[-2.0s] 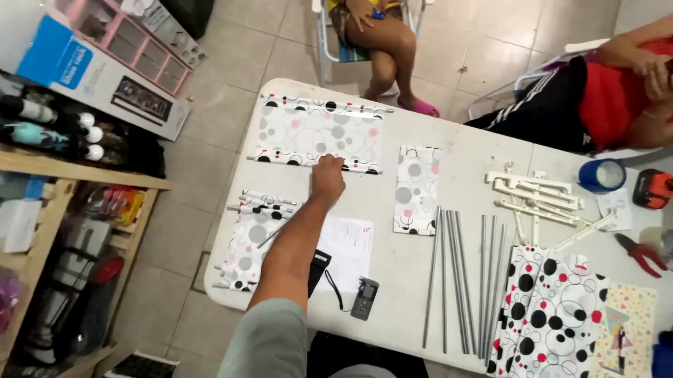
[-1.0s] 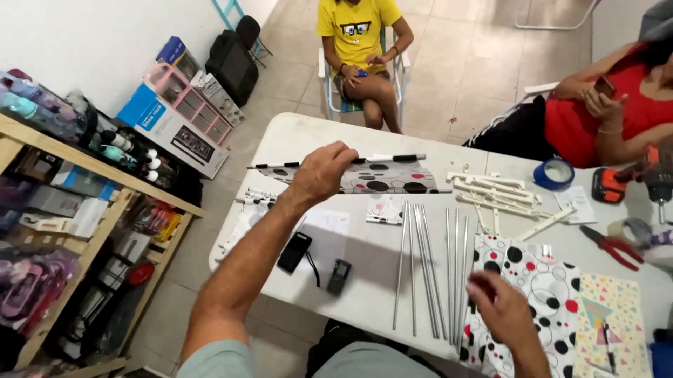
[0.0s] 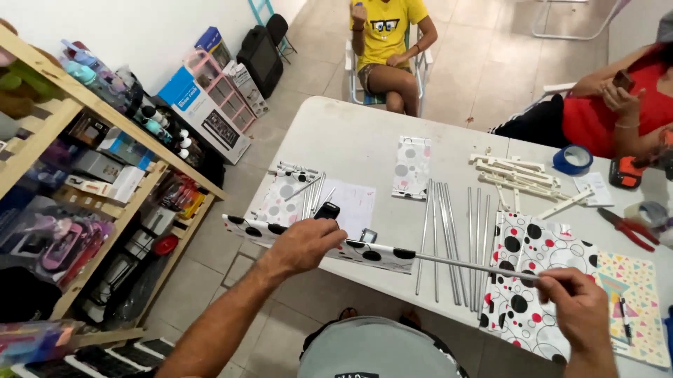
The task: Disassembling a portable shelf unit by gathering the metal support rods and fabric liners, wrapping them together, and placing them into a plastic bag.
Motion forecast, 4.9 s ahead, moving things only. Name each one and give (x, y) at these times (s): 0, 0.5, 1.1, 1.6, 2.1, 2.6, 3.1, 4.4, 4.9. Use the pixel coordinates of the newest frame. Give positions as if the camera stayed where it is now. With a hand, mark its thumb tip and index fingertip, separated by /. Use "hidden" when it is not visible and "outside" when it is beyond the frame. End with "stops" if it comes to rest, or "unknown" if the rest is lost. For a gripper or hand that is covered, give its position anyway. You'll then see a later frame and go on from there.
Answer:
large dotted fabric liner: (326, 246) (223, 233) (291, 232) (281, 247) (305, 262) (321, 251) (321, 253) (388, 270) (516, 322)
long metal rod: (494, 271) (487, 308) hidden hidden hidden hidden hidden hidden hidden
long metal rod: hidden hidden (330, 248) (289, 256) (307, 278) (326, 280) (330, 300) (378, 269) (349, 234)
left hand: (336, 238)/(340, 237) (235, 218)/(244, 213) (234, 231)/(245, 225) (253, 234)/(262, 233) (262, 253)/(271, 255) (266, 235)/(275, 233) (263, 223)/(273, 216) (267, 257)/(276, 262) (269, 247)/(282, 262)
right hand: (543, 278)/(540, 276) (495, 356)/(495, 350) (385, 283)/(403, 254) (347, 264)/(357, 242) (374, 248)/(382, 228) (396, 253)/(428, 230) (407, 248)/(415, 245) (504, 274)/(512, 279) unknown

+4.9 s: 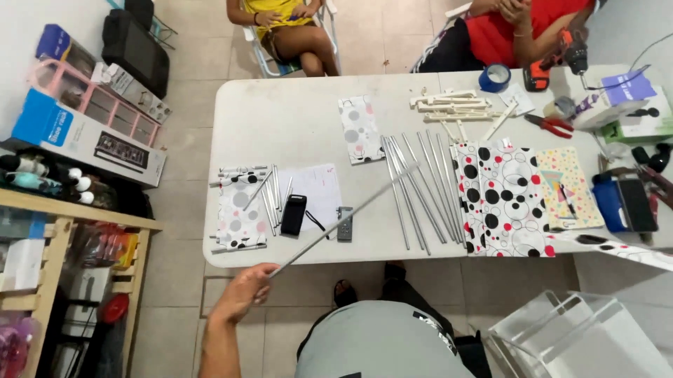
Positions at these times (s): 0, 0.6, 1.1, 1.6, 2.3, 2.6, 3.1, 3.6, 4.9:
large dotted fabric liner: (517, 241) (635, 241) (605, 173) (505, 188) (505, 194) (505, 194) (503, 191) (498, 192) (514, 171)
long metal rod: (342, 220) (393, 193) (399, 192) (399, 192) (399, 192) (399, 192) (399, 192) (399, 192) hidden
stack of large dotted fabric liners: (503, 200) (503, 200) (503, 200) (503, 200) (503, 200) (503, 200) (505, 192) (500, 193) (520, 170)
left hand: (268, 268)/(285, 275) (404, 236)/(403, 242) (386, 253)/(383, 254) (388, 249)/(381, 249) (371, 268)/(364, 274) (421, 247)/(417, 247) (493, 204)/(473, 199) (501, 196)/(478, 195) (495, 182)/(484, 177)

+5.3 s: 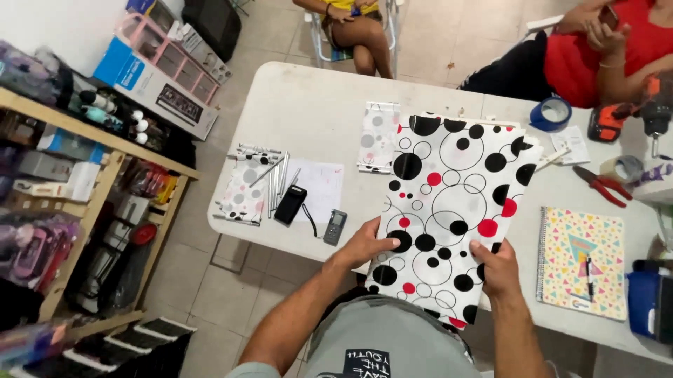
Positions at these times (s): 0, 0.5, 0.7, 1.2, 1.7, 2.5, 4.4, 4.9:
large dotted fabric liner: (447, 215) (373, 204) (358, 180) (336, 161) (307, 76) (405, 229) (500, 248) (500, 248)
stack of large dotted fabric liners: (449, 217) (374, 205) (357, 180) (334, 161) (306, 77) (404, 230) (502, 249) (502, 249)
small dotted fabric liner: (244, 189) (244, 189) (244, 189) (244, 189) (244, 189) (244, 189) (244, 189) (258, 191)
left hand: (402, 242)/(400, 230) (331, 217)/(338, 212) (312, 188)/(321, 181) (294, 169)/(303, 162) (289, 118)/(290, 111) (357, 225)/(370, 217) (256, 177)/(261, 176) (257, 158)/(259, 157)
right hand: (468, 241)/(474, 232) (395, 219)/(402, 203) (368, 224)/(377, 212) (340, 215)/(348, 208) (340, 218)/(349, 214) (403, 252)/(416, 248) (416, 296)/(424, 295) unknown

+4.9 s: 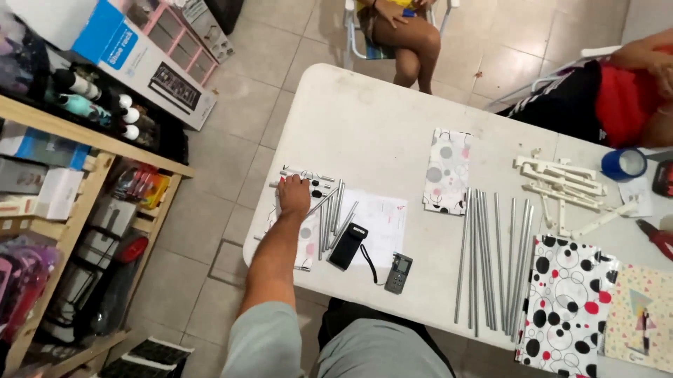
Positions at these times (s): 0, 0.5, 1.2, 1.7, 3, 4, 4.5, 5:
small dotted fabric liner: (300, 223) (307, 233) (442, 311) (486, 329) outside outside outside (490, 339)
black device with wrist strap: (348, 246) (348, 246) (348, 246) (360, 241) (573, 331) outside stops
small grey phone: (399, 273) (399, 273) (399, 273) (399, 273) (621, 361) outside hidden hidden
short metal rod: hidden hidden hidden hidden hidden hidden outside (500, 330)
left hand: (304, 186)/(305, 183) (320, 218)/(319, 211) (425, 303)/(427, 297) (362, 259)/(348, 233) (595, 361)/(579, 324) outside outside/(640, 372) (480, 342)/(477, 308)

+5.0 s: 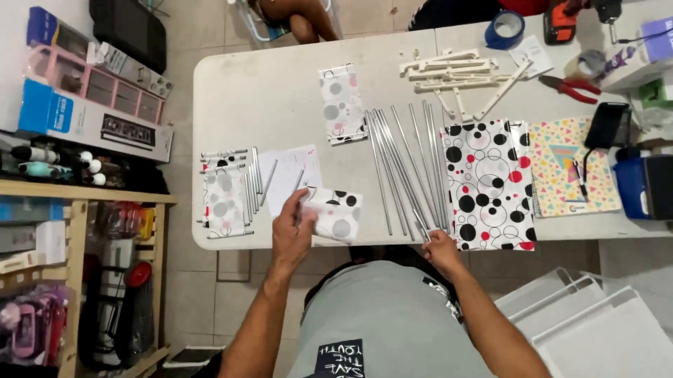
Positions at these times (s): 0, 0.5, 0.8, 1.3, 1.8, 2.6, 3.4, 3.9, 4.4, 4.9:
small dotted fabric liner: (332, 214) (333, 207) (325, 201) (325, 206) (309, 179) (247, 202) (289, 222) (325, 202) (339, 131) (340, 100)
short metal rod: (331, 239) (363, 236) (357, 240) (331, 234) (306, 227) (316, 227) hidden hidden hidden hidden
left hand: (314, 216)/(306, 191) (310, 210)/(286, 189) (296, 197)/(265, 180) (303, 223)/(307, 216) (265, 232)/(257, 232) (215, 191)/(224, 191) (268, 211)/(274, 210) (287, 220)/(293, 211) (290, 217)/(289, 213) (281, 226)/(281, 227)
right hand: (427, 242)/(427, 236) (385, 212)/(370, 206) (373, 231)/(364, 225) (336, 235)/(346, 226) (316, 201)/(322, 196) (330, 244)/(328, 243) (344, 204)/(317, 209) (342, 195)/(348, 179) (347, 133)/(347, 123) (356, 94)/(364, 76)

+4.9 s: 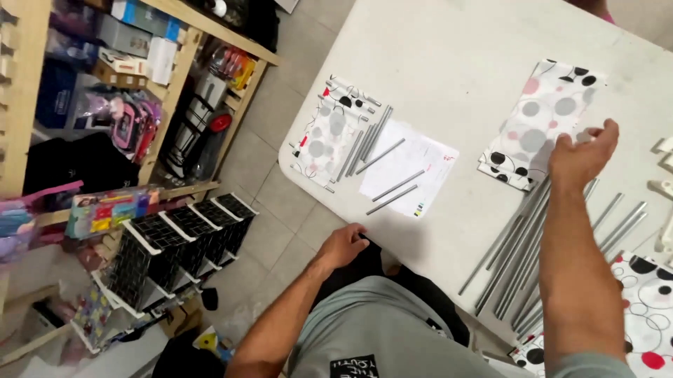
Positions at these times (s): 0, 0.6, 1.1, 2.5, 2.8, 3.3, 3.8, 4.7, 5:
small dotted fabric liner: (328, 142) (325, 143) (309, 147) (341, 234) (346, 273) (358, 265) (352, 277) (417, 240) (405, 230)
short metal rod: hidden (308, 177) (299, 175) (459, 245) (475, 254) stops
short metal rod: hidden (347, 111) hidden hidden hidden (399, 224) (387, 241) (383, 227) (383, 227)
left hand: (366, 240)/(365, 232) (309, 177)/(316, 175) (307, 178)/(310, 173) (334, 228)/(343, 219) (339, 269)/(348, 262) (342, 252)/(353, 231) (355, 271)/(363, 261) (320, 243)/(326, 232) (312, 241)/(319, 231)
right hand: (567, 136)/(606, 122) (413, 291)/(418, 285) (343, 249)/(355, 234) (460, 266)/(461, 265) (429, 254)/(407, 244) (389, 259)/(403, 234) (380, 251)/(391, 236) (423, 251)/(433, 240) (415, 246)/(420, 241)

